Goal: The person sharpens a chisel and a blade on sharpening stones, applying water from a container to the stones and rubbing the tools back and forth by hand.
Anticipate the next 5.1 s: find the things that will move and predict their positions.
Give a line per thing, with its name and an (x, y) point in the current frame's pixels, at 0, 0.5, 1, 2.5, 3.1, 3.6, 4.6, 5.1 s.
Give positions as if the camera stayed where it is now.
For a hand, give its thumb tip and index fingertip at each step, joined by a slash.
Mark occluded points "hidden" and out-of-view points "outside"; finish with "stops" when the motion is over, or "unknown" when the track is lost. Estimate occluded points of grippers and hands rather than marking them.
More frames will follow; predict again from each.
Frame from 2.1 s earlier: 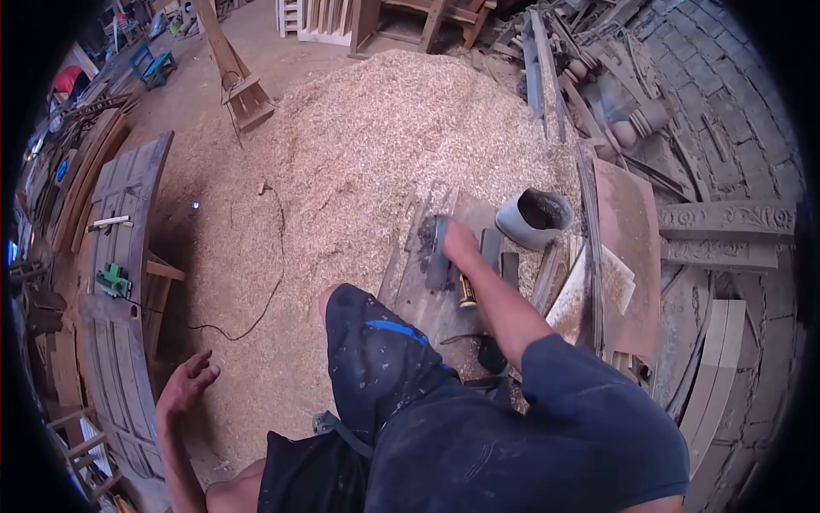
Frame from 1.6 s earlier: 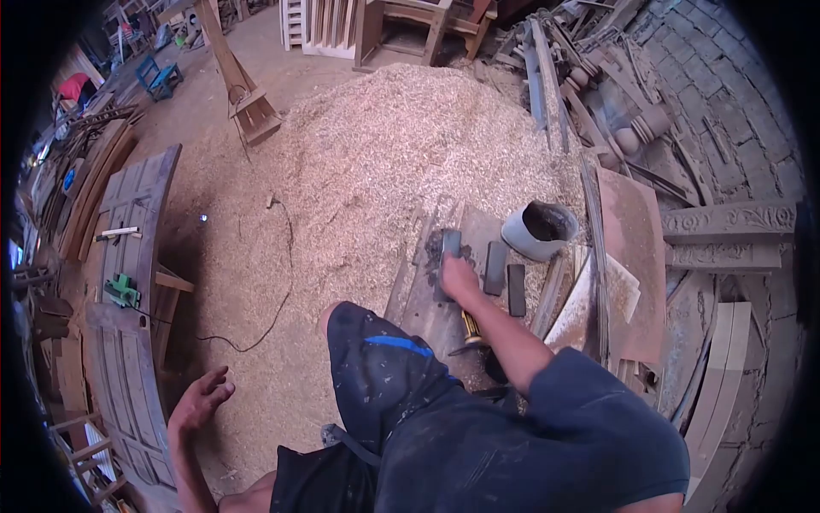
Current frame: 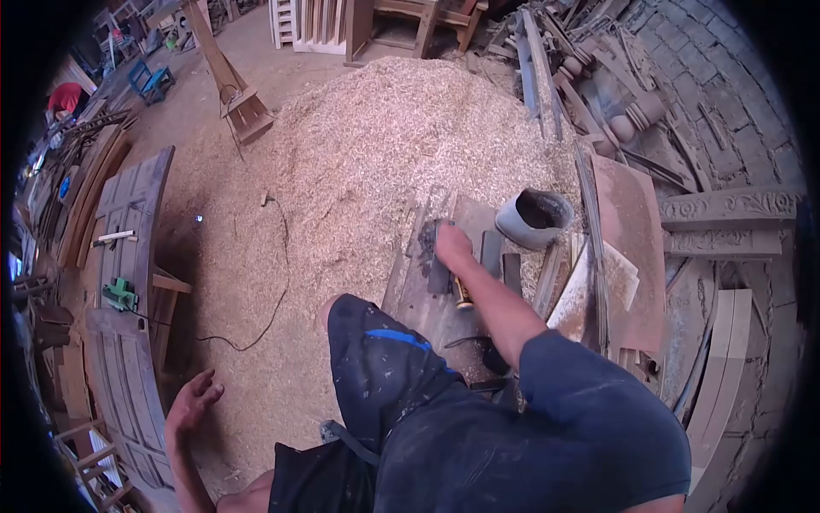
chisel with yellow and black handle: (459, 282) (469, 307) (466, 286) hidden hidden hidden (465, 290) (466, 287)
left hand: (222, 389)/(210, 369) (224, 395)/(215, 375) (222, 387)/(214, 368) (228, 401)/(215, 383) (226, 402)/(213, 386) (222, 405)/(209, 387) (219, 420)/(204, 398) (217, 414)/(204, 395)
right hand: (444, 238)/(446, 236) (445, 252)/(444, 248) (448, 241)/(449, 243) (550, 214)/(543, 211) (529, 234)/(526, 232) (528, 226)/(528, 223) (448, 243)/(447, 234) (448, 242)/(444, 233)

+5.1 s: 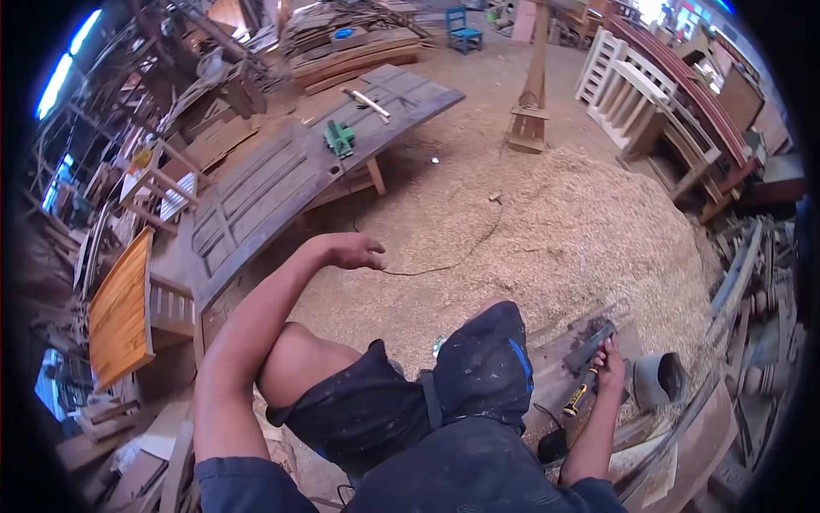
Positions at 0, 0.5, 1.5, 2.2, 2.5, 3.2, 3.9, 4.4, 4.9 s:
left hand: (386, 267)/(380, 249) (385, 269)/(379, 252) (387, 270)/(380, 252) (384, 271)/(377, 253) (383, 270)/(376, 253) (404, 254)/(398, 232) (588, 382)/(590, 343) (599, 400)/(595, 402) (600, 397)/(596, 397)
right hand: (609, 339)/(610, 332) (606, 334)/(610, 326) (600, 339)/(608, 328) (597, 350)/(604, 341) (593, 353)/(601, 344) (590, 357)/(600, 348) (604, 348)/(615, 335) (621, 347)/(634, 335) (625, 346)/(633, 337)

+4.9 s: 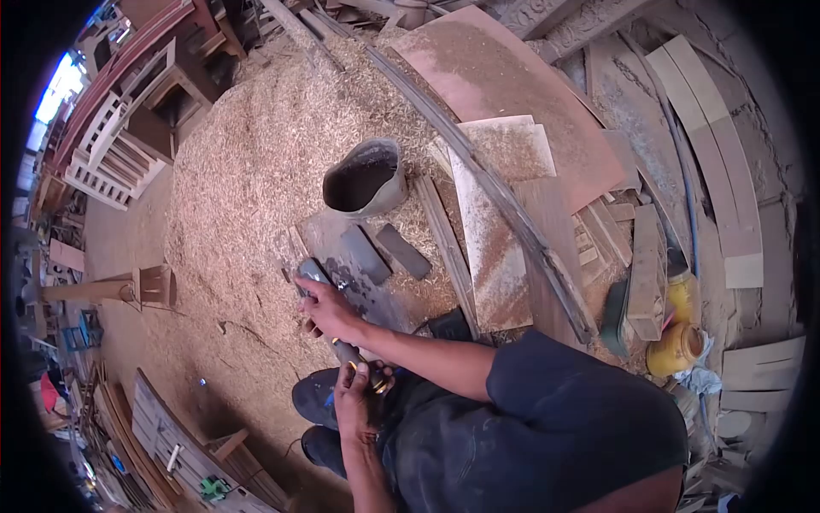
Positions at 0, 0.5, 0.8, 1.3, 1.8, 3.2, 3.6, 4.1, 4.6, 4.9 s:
chisel with yellow and black handle: (341, 346) (333, 364) (339, 363) (351, 361) (361, 363) (362, 374) (353, 377) (349, 379) (355, 451) (351, 465)
left hand: (363, 364)/(366, 358) (362, 382)/(359, 374) (367, 382)/(362, 372) (382, 380)/(379, 370) (392, 381)/(386, 368) (394, 394)/(388, 381) (388, 395)/(379, 382) (355, 397)/(342, 383) (276, 393)/(266, 385) (271, 406)/(259, 391)
right hand: (306, 301)/(296, 279) (291, 325)/(279, 302) (297, 323)/(287, 298) (310, 320)/(299, 296) (317, 325)/(300, 300) (318, 338)/(301, 308) (311, 344)/(295, 312) (310, 338)/(300, 310) (296, 412)/(298, 423) (295, 434)/(300, 444)

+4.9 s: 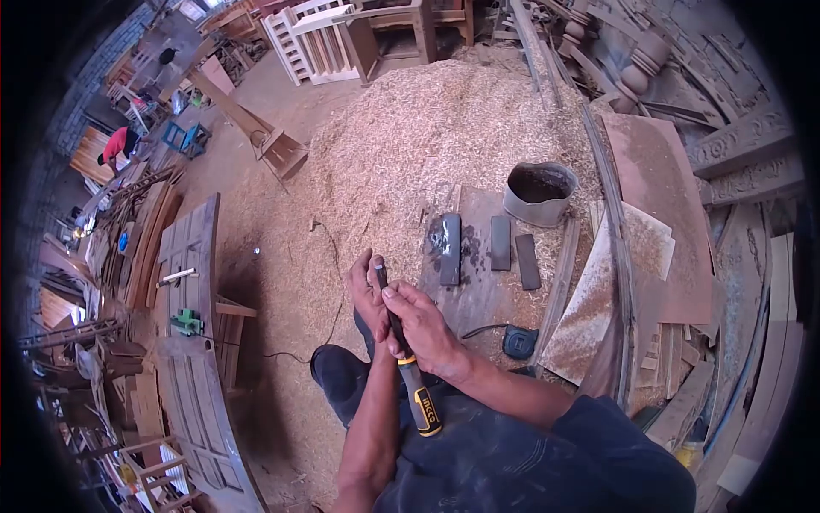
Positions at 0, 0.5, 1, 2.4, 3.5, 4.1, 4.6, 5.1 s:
chisel with yellow and black handle: (405, 354) (400, 356) (404, 362) (418, 364) (409, 348) (453, 311) (532, 254) (574, 219)
right hand: (390, 290)/(381, 304) (383, 292)/(375, 307) (384, 294)/(377, 310) (406, 294)/(397, 308) (398, 284)/(389, 295) (447, 246)/(434, 247) (577, 186)/(568, 155) (537, 219)/(536, 219)

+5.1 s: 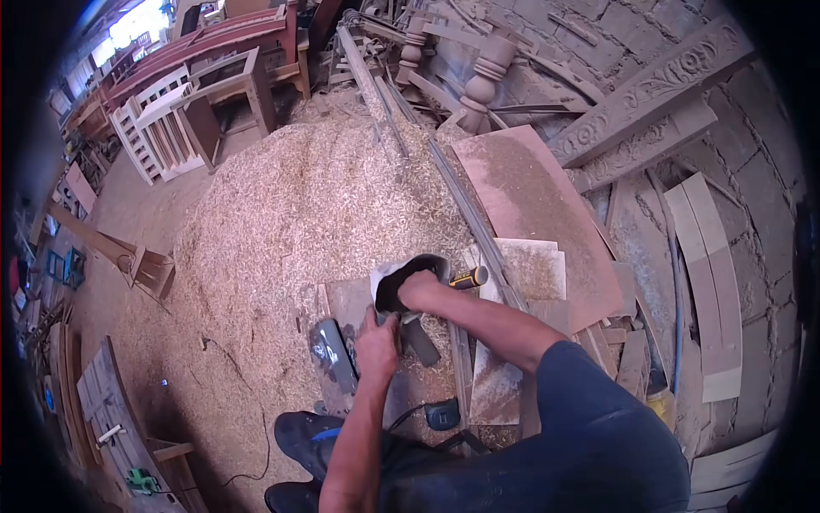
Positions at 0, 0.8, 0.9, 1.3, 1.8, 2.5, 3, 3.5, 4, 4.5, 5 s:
chisel with yellow and black handle: (451, 283) (451, 272) (456, 271) (426, 327) (390, 379) (359, 413) (363, 412) (372, 415) (369, 424) stops
left hand: (397, 327)/(394, 317) (397, 318)/(396, 311) (396, 314)/(393, 306) (408, 359)/(390, 337) (413, 413)/(406, 406) (377, 430)/(384, 431) (385, 432)/(389, 433) (390, 434)/(394, 434) (390, 440)/(394, 439) stops
right hand: (412, 300)/(411, 298) (418, 288)/(413, 285) (414, 277)/(407, 273) (413, 281)/(409, 262) (371, 324)/(368, 302) (332, 368)/(325, 349) (336, 369)/(333, 345) (347, 377)/(347, 348) (341, 386)/(339, 355) stops

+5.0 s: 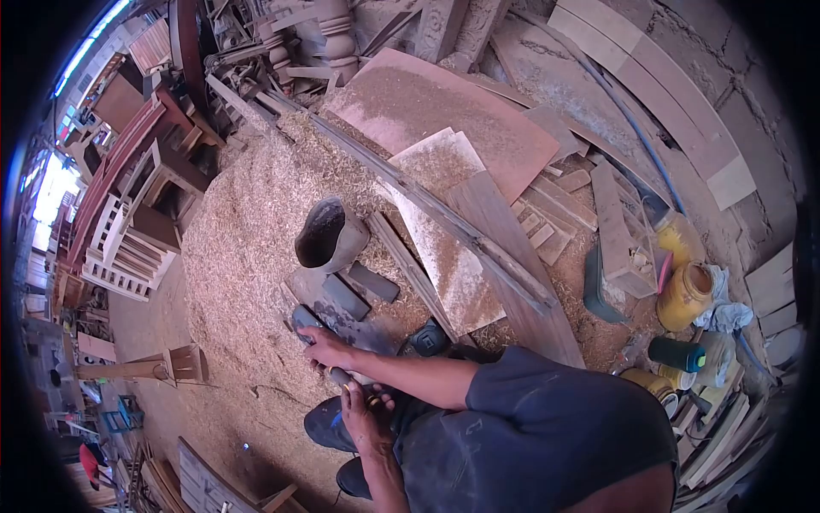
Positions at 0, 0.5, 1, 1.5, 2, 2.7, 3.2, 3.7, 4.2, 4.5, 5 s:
chisel with yellow and black handle: (340, 376) (349, 374) (349, 376) (347, 368) (346, 366) (345, 363) (334, 357) (340, 357) (341, 359) (332, 359) (346, 367)
left hand: (349, 384)/(359, 381) (355, 382)/(363, 380) (346, 384)/(354, 380) (341, 373)/(352, 365) (335, 368)/(347, 364) (327, 363)/(344, 361) (329, 364)/(344, 362) (334, 367)/(344, 365) (327, 355)/(344, 358) (325, 353)/(342, 357) (331, 358)/(349, 362)
right hand: (306, 352)/(300, 330) (311, 350)/(307, 329) (314, 347)/(312, 326) (320, 344)/(313, 322) (320, 345)/(312, 318) (316, 342)/(305, 318) (311, 345)/(301, 326) (316, 343)/(305, 321) (314, 339)/(303, 313) (308, 334)/(301, 310) (317, 340)/(311, 316)

